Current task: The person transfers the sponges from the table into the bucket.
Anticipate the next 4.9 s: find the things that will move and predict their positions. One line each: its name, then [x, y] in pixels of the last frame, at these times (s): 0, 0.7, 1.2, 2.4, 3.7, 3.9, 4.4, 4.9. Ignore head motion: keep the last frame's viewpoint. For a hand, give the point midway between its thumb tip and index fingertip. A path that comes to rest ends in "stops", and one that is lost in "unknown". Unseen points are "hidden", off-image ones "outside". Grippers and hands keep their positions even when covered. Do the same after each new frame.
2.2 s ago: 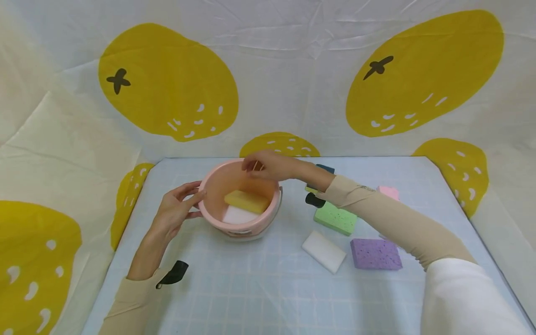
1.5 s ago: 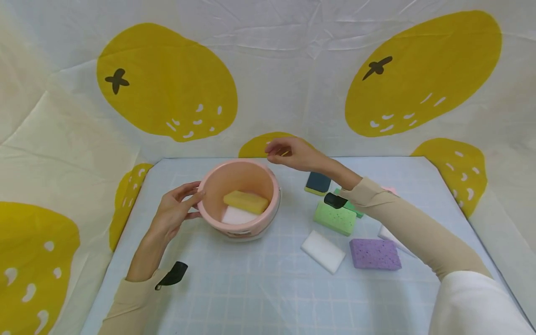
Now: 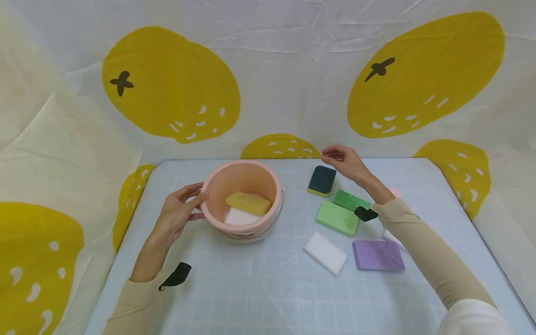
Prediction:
yellow sponge with dark blue scouring pad: [322, 181] [322, 181] [322, 181] [321, 179] [315, 163] [310, 160] [294, 156] [273, 162]
right hand: [323, 156] [331, 163] [332, 172] [333, 170] [327, 152] [322, 149] [304, 144] [282, 148]

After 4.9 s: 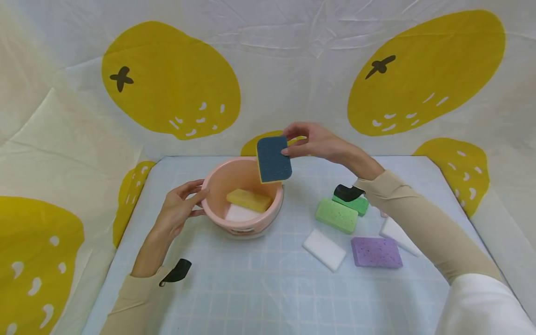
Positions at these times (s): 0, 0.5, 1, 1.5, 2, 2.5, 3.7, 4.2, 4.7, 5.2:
yellow sponge with dark blue scouring pad: [274, 159] [260, 169] [250, 180] [246, 187] [246, 193] [247, 191] [253, 191] stops
right hand: [282, 146] [266, 155] [254, 164] [247, 172] [242, 179] [240, 184] [253, 177] [271, 170] [293, 167] [314, 170]

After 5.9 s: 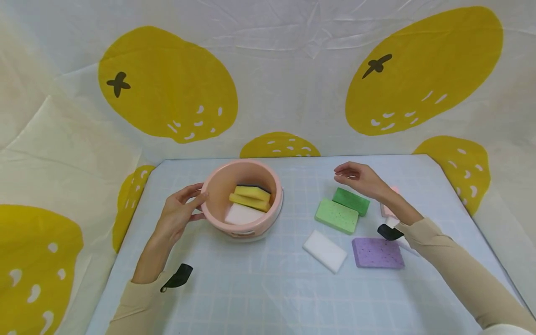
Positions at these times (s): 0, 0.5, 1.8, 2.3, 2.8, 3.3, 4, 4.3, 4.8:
dark green sponge: [351, 202] [351, 202] [352, 203] [353, 196] [350, 185] [342, 177] [322, 166] [311, 162] [290, 161]
right hand: [337, 176] [347, 185] [353, 198] [357, 190] [355, 180] [349, 173] [330, 159] [317, 156] [296, 155]

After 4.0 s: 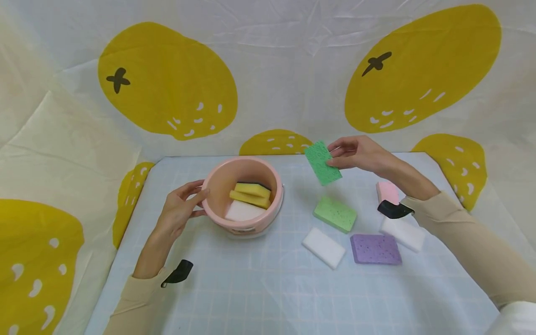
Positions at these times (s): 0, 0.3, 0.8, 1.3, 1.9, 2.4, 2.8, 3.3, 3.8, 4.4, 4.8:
dark green sponge: [322, 163] [311, 159] [290, 158] [263, 165] [244, 182] [237, 199] [236, 207] [238, 210] stops
right hand: [330, 157] [317, 153] [296, 153] [268, 159] [246, 178] [237, 195] [236, 205] [236, 210] [241, 202] [254, 183] [268, 175]

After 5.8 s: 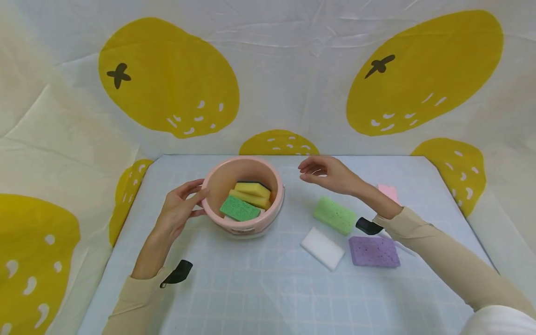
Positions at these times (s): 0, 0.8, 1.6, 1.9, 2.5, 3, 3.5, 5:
light green sponge: [335, 215] [335, 215] [335, 215] [332, 215] [334, 215] [336, 205] [335, 194] [286, 167]
right hand: [300, 175] [324, 186] [336, 209] [337, 212] [340, 207] [342, 198] [342, 187] [295, 160]

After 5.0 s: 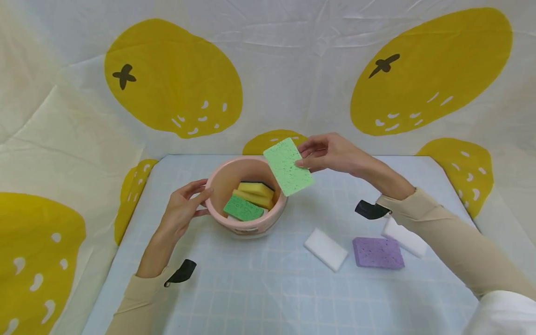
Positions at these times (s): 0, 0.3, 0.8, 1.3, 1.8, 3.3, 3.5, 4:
light green sponge: [288, 167] [275, 168] [255, 175] [242, 189] [237, 197] [241, 202] stops
right hand: [298, 160] [284, 160] [263, 168] [248, 182] [241, 190] [249, 185] [254, 184] [271, 177]

